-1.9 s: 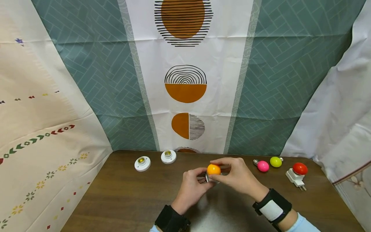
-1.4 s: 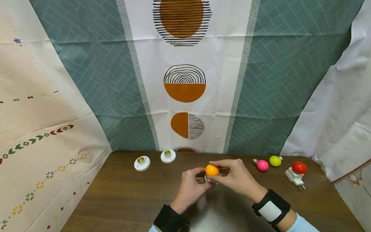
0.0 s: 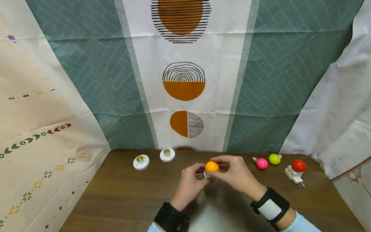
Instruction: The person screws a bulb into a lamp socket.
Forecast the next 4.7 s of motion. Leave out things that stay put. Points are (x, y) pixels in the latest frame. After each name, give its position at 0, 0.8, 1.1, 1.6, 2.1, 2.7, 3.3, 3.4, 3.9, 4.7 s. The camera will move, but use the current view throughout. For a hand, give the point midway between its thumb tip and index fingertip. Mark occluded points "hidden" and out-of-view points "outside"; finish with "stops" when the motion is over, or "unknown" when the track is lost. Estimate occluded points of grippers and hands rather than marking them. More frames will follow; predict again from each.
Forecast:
orange light bulb: (212, 168) (209, 166) (210, 168) (213, 167) (243, 164) (283, 176) (309, 186) (309, 186) (312, 189) hidden
white plug-in lamp socket: (209, 175) (211, 174) (212, 175) (213, 175) (239, 173) (276, 184) (302, 196) (302, 196) (305, 198) (305, 199)
left hand: (210, 174) (208, 171) (209, 173) (207, 172) (193, 164) (191, 167) stops
right hand: (208, 168) (211, 172) (210, 175) (212, 175) (241, 172) (280, 180) (305, 195) (306, 196) (309, 199) (301, 172)

